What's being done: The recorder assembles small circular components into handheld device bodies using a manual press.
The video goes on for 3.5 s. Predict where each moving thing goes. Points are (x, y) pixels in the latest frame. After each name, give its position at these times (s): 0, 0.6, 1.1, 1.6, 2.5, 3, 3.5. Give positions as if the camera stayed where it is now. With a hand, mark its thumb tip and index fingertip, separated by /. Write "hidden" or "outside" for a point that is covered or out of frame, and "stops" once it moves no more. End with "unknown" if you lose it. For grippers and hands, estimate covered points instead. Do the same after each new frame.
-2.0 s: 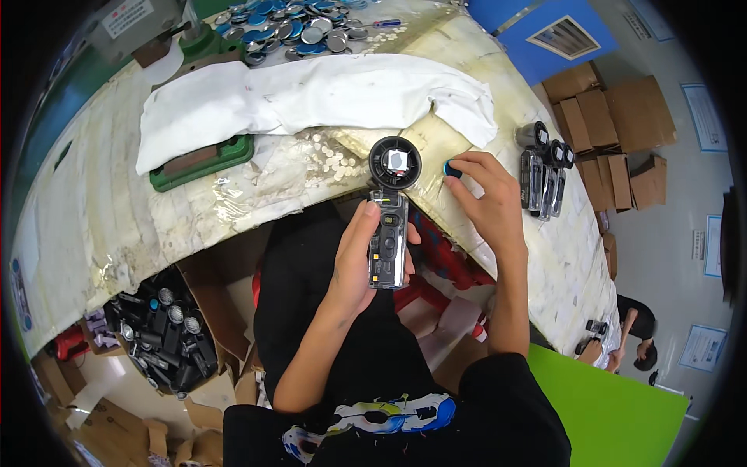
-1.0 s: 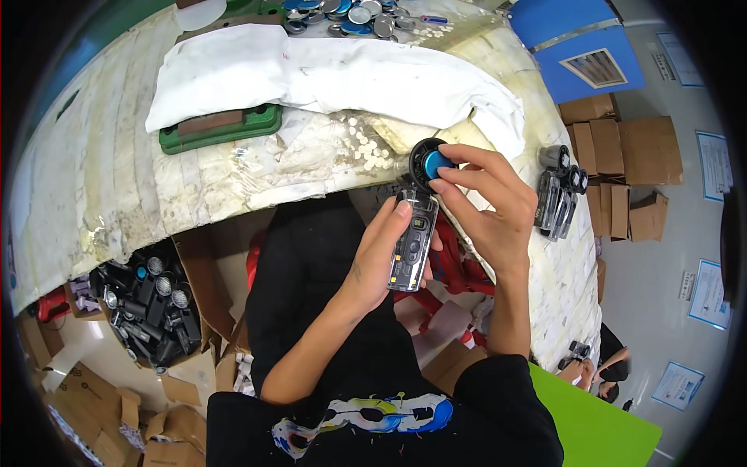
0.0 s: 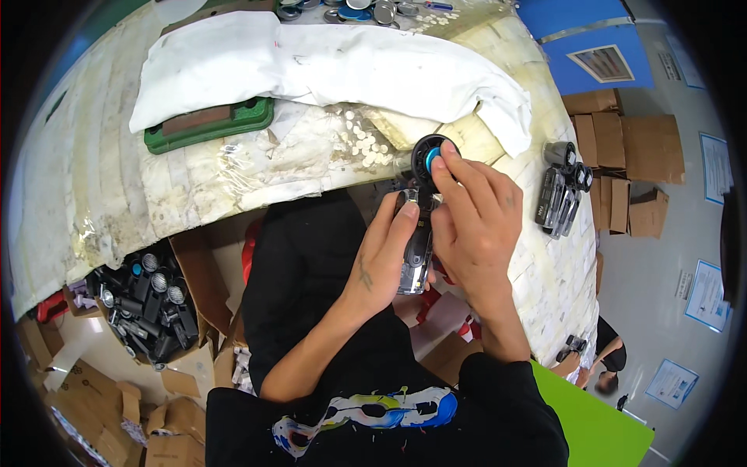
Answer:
black handheld fan with clear casing: (423, 210) (302, 305) (289, 341) (280, 343) (219, 95) (214, 72) (215, 73)
blue round cap: (437, 160) (303, 341) hidden hidden (206, 27) (200, 19) (203, 22)
left hand: (411, 204)/(426, 212) (293, 326)/(316, 267) (291, 317)/(309, 262) (286, 329)/(299, 268) (193, 118)/(248, 123) (190, 91)/(235, 94) (191, 92)/(234, 96)
right hand: (446, 205)/(439, 163) (279, 365)/(266, 245) (260, 376)/(237, 332) (263, 380)/(228, 330) outside unknown

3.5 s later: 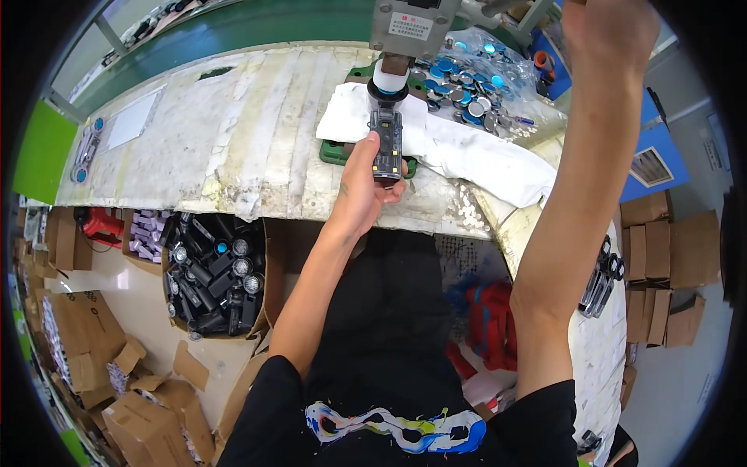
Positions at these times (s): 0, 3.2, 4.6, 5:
black handheld fan with clear casing: (386, 128) (390, 205) (187, 294) (214, 257)
blue round cap: (388, 90) (411, 217) hidden hidden
left hand: (369, 133)/(393, 149) (401, 240)/(385, 216) (203, 302)/(187, 297) (219, 272)/(208, 256)

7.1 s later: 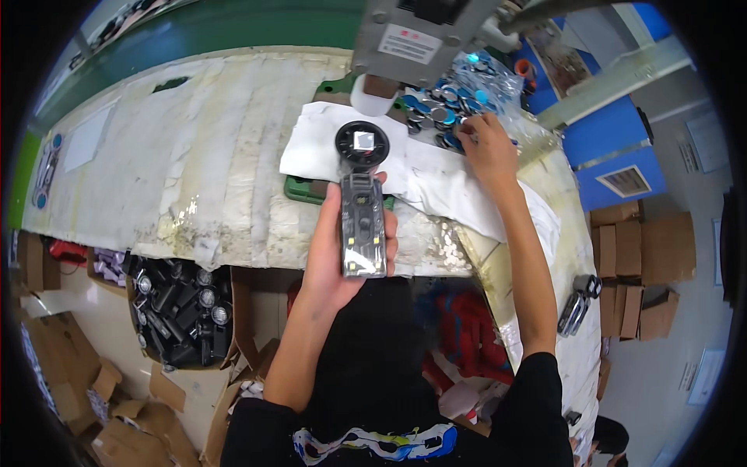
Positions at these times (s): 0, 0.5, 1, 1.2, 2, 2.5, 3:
black handheld fan with clear casing: (363, 198) (369, 185) (368, 194) (371, 193) (373, 194) (367, 198) (348, 302)
blue round cap: hidden (407, 122) (371, 139) (373, 139) (371, 138) (364, 147) hidden
left hand: (325, 186)/(383, 177) (335, 174)/(382, 174) (336, 182)/(381, 188) (338, 181)/(382, 191) (342, 180)/(383, 197) (336, 192)/(388, 209) (322, 276)/(361, 243)
right hand: (463, 136)/(466, 128) (422, 132)/(418, 115) (388, 154)/(380, 137) (389, 159)/(380, 140) (382, 155)/(376, 140) (382, 180)/(377, 144) (312, 371)/(340, 237)

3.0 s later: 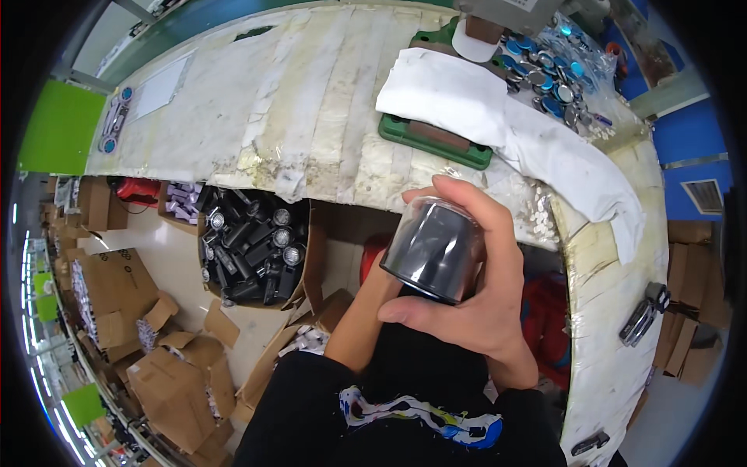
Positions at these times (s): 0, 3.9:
black handheld fan with clear casing: (430, 251) (450, 141)
left hand: (407, 220)/(447, 198) (405, 129)/(477, 153)

